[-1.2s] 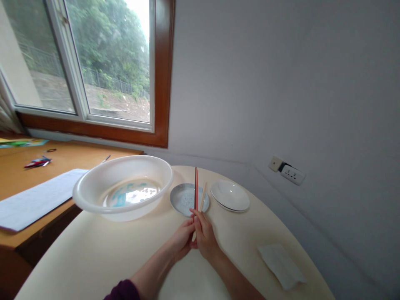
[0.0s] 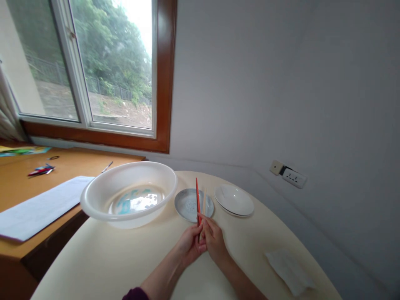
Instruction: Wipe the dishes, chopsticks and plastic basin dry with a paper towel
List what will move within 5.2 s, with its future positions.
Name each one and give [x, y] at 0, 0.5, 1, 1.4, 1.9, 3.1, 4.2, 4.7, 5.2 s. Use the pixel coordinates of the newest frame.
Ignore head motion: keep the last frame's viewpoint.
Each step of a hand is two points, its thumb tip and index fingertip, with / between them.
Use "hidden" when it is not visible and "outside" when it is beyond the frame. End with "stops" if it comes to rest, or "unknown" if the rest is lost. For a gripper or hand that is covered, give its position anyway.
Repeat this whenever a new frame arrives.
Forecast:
bunch of red and pale chopsticks: [199, 208] [171, 213] [159, 212] [167, 202] [165, 203] [167, 205] stops
left hand: [206, 224]/[205, 226] [208, 225]/[208, 230] [205, 222]/[212, 227] [210, 232]/[216, 237] [211, 236]/[216, 238] [210, 233]/[212, 235] [210, 233]/[210, 235] [210, 230]/[206, 234] [201, 226]/[191, 232]
right hand: [204, 219]/[197, 214] [204, 212]/[196, 218] [204, 202]/[196, 210] [200, 194]/[193, 202] [197, 200]/[192, 206] [193, 200]/[192, 205] [204, 196]/[202, 198] [233, 208]/[236, 211] [274, 250]/[277, 253]

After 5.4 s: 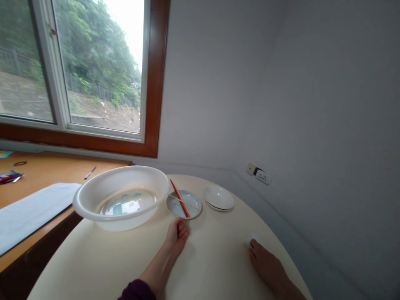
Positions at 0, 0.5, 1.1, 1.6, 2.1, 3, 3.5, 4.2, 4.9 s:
white paper towel: [251, 242] [232, 174] [132, 203] [132, 203] [132, 203] [132, 203] [132, 203] [132, 203] [165, 208]
white plastic basin: [123, 198] [123, 198] [123, 198] [123, 198] [123, 198] hidden hidden [172, 188] [213, 218]
left hand: [185, 218]/[177, 226] [170, 217]/[161, 228] [170, 216]/[161, 227] [172, 216]/[163, 227] [124, 183]/[119, 195] unknown
right hand: [253, 249]/[250, 249] [231, 176]/[230, 175] [170, 204]/[168, 204] [197, 233]/[195, 236] [194, 241]/[195, 245] [194, 240]/[197, 243] [194, 238]/[197, 243] [195, 234]/[189, 233] [167, 204]/[163, 203]

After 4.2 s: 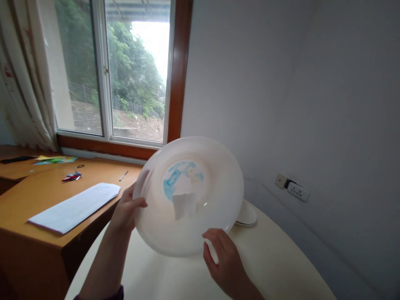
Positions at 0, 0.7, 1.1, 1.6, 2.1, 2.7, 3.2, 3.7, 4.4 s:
white paper towel: [184, 205] [181, 213] [212, 195] [239, 195] [222, 220] [188, 217] [215, 191] [221, 198] [218, 201]
white plastic basin: [188, 195] [228, 231] [221, 233] [214, 230] [214, 223] [219, 231] [217, 241] [216, 247] [214, 249]
left hand: [148, 201]/[150, 172] [170, 227]/[179, 213] [169, 228]/[182, 208] [169, 225]/[185, 198] [168, 223]/[180, 195] [169, 225]/[184, 197] [169, 228]/[193, 193] [172, 230]/[197, 196] [175, 230]/[198, 197]
right hand: [208, 243]/[202, 241] [182, 210]/[178, 208] [208, 181]/[205, 183] [232, 202]/[226, 203] [217, 226]/[210, 231] [193, 213]/[183, 211] [214, 198]/[206, 196] [214, 201]/[211, 198] [205, 216]/[208, 200]

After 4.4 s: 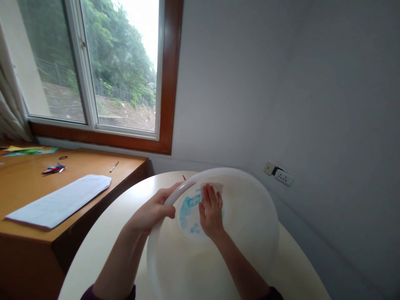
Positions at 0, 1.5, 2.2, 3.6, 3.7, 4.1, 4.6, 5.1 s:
white paper towel: [214, 188] [222, 191] [186, 204] [201, 195] [209, 190] [223, 192] [185, 217] [226, 192]
right hand: [202, 202]/[205, 188] [207, 203]/[213, 188] [183, 224]/[177, 208] [192, 212]/[189, 196] [200, 205]/[200, 189] [210, 204]/[216, 189] [179, 239]/[169, 222] [212, 205]/[217, 191]

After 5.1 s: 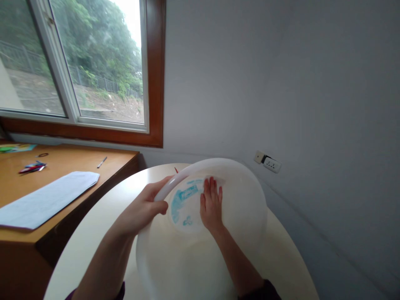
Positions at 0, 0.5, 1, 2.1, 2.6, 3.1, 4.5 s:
white paper towel: [216, 182] [211, 185] [206, 188] [177, 208] [198, 177] [215, 213] [174, 209]

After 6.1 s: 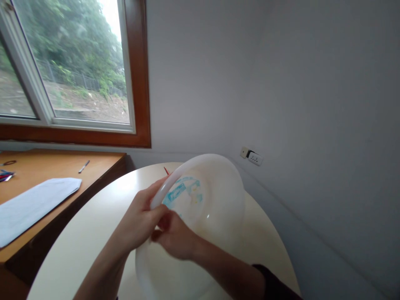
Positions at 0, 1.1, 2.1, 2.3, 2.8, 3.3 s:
white paper towel: hidden [199, 176] [216, 194] [215, 185] [205, 240] [184, 256]
white plastic basin: [191, 223] [196, 230] [192, 225] [192, 224] stops
left hand: [164, 208]/[178, 179] [165, 214]/[184, 187] [162, 212]/[182, 189] [161, 213]/[181, 188] [164, 210]/[181, 181] [166, 207]/[180, 180]
right hand: [152, 237]/[140, 215] [193, 189]/[190, 172] [223, 202]/[210, 193] [220, 191]/[208, 186] [209, 252]/[198, 240] [174, 293]/[168, 259]

